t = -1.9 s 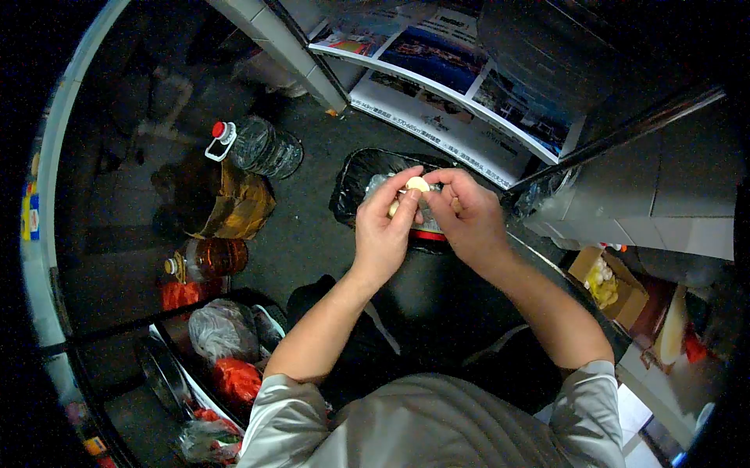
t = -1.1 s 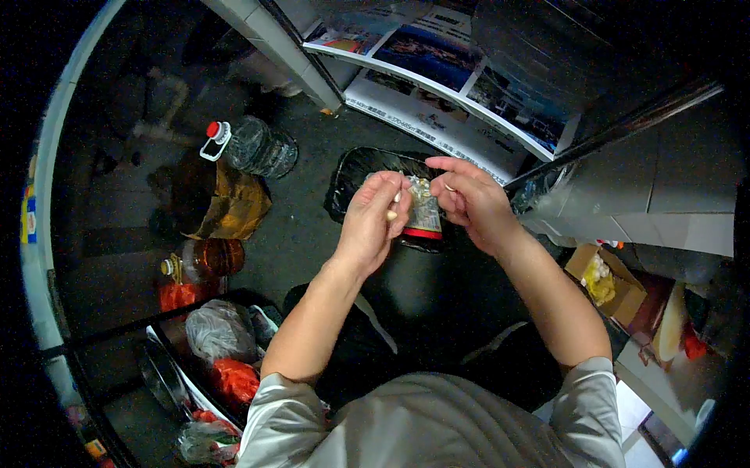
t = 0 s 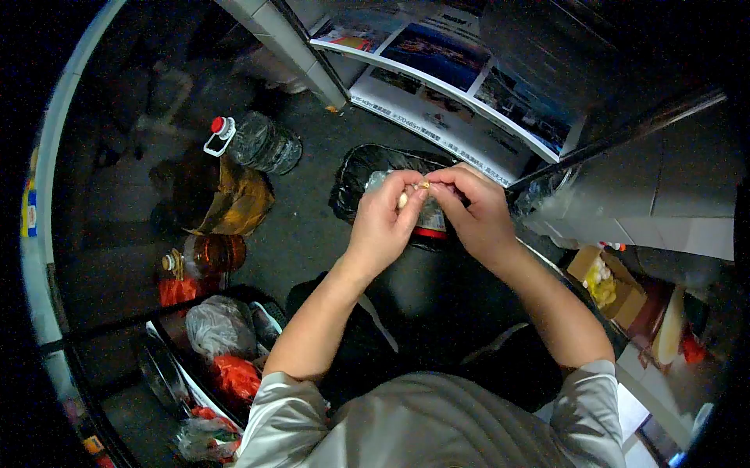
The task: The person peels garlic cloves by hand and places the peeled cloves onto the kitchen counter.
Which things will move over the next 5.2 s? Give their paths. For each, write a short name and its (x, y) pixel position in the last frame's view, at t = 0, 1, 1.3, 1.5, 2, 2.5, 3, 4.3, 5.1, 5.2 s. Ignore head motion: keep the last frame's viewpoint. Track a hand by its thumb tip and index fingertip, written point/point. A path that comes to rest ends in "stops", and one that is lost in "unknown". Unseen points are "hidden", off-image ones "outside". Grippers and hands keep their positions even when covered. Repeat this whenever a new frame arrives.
handful of peeled garlic cloves: (412, 192) (431, 197) (430, 195) (427, 192) (402, 177) (401, 207) (420, 189) (413, 189) stops
left hand: (422, 191)/(419, 181) (421, 205)/(427, 193) (429, 199)/(430, 186) (427, 197)/(426, 185) (404, 176)/(420, 168) (424, 199)/(435, 206) (412, 182)/(423, 184) (422, 186)/(427, 179) (422, 189)/(420, 182) (422, 192)/(421, 185)
right hand: (433, 189)/(430, 178) (438, 198)/(437, 198) (438, 198)/(439, 198) (437, 195)/(442, 195) (445, 201)/(445, 200) (431, 211)/(426, 195) (428, 199)/(431, 186) (436, 193)/(442, 192) (435, 188)/(436, 182) (435, 187)/(438, 185)

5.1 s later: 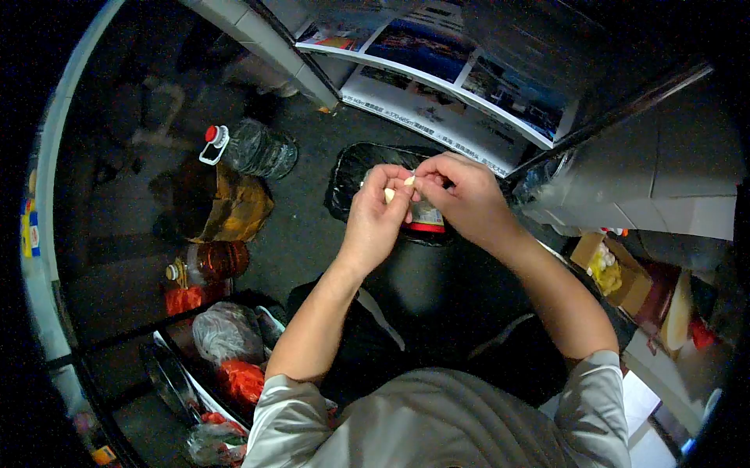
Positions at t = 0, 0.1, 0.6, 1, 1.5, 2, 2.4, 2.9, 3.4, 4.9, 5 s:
handful of peeled garlic cloves: (402, 186) (405, 190) (406, 187) (395, 178) (397, 180) (403, 178) (396, 173) (402, 184) (396, 178) (385, 200) (385, 201)
left hand: (412, 184)/(410, 177) (412, 187)/(411, 180) (417, 187)/(423, 174) (396, 174)/(404, 155) (399, 174)/(405, 162) (404, 176)/(411, 158) (401, 173)/(404, 155) (412, 185)/(410, 167) (404, 183)/(405, 163) (389, 177)/(403, 161) (386, 178)/(404, 163)
right hand: (424, 182)/(425, 176) (424, 181)/(428, 179) (422, 176)/(419, 184) (437, 163)/(430, 170) (431, 188)/(427, 182) (425, 181)/(425, 175) (440, 189)/(449, 186) (420, 180)/(422, 174) (432, 175)/(436, 172) (432, 186)/(435, 181) (430, 186)/(433, 179)

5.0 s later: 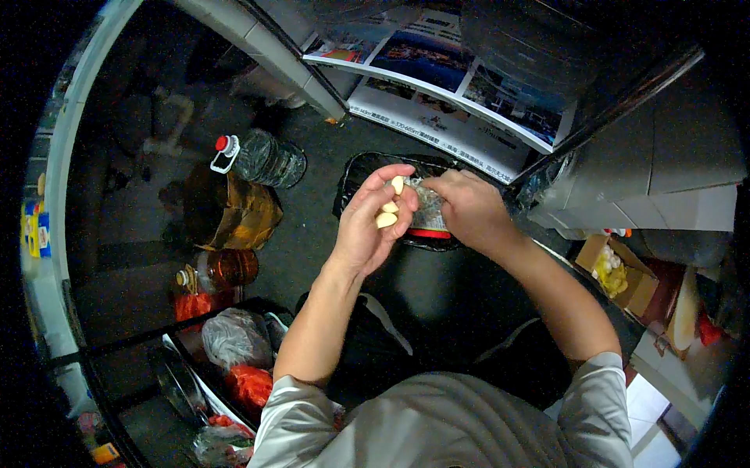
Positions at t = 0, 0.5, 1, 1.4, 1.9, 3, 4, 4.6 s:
handful of peeled garlic cloves: (390, 206) (401, 209) (385, 202) (369, 193) hidden hidden hidden hidden
left hand: (391, 184)/(408, 169) (402, 190)/(417, 163) (377, 173)/(401, 170) (360, 161)/(371, 161) unknown
right hand: (434, 191)/(436, 185) (421, 189)/(417, 187) (434, 193)/(437, 187) (430, 212)/(429, 195) (439, 234)/(430, 216) (444, 233)/(439, 215) (447, 231)/(444, 223) (561, 190)/(552, 128)

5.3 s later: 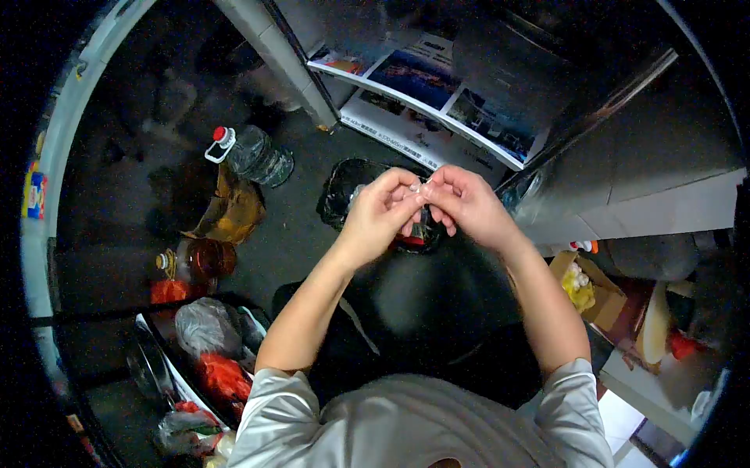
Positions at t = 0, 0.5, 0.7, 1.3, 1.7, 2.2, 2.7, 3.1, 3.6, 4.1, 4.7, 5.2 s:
garlic clove with skin: (421, 191) (421, 182) (422, 180) (416, 183) (415, 184) (417, 183) (436, 183) (433, 183) (415, 184) (411, 177) (416, 184) (402, 176)
left hand: (422, 195)/(421, 192) (390, 175)/(398, 173) (382, 171)/(393, 172) (410, 185)/(415, 205) (404, 181)/(413, 201) (406, 178)/(410, 196) (392, 170)/(395, 183) (385, 179)/(377, 175) (419, 189)/(413, 169) (407, 184)/(408, 163) (412, 186)/(412, 171) (401, 179)/(401, 163)
right hand: (422, 188)/(427, 199) (428, 170)/(418, 180) (430, 169)/(418, 178) (417, 180)/(416, 179) (422, 169)/(417, 177) (424, 170)/(412, 177) (436, 169)/(419, 164) (435, 172)/(426, 174) (421, 172)/(412, 178) (416, 182)/(421, 178) (422, 181)/(424, 181) (425, 175)/(428, 176)

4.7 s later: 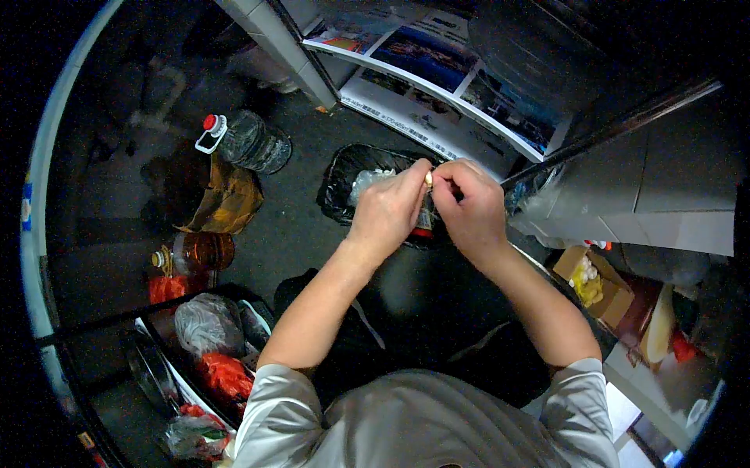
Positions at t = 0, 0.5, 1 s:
garlic clove with skin: (429, 179) (413, 170) (385, 157)
left hand: (425, 182)/(425, 164) (412, 173)/(413, 155) (389, 158)/(402, 145)

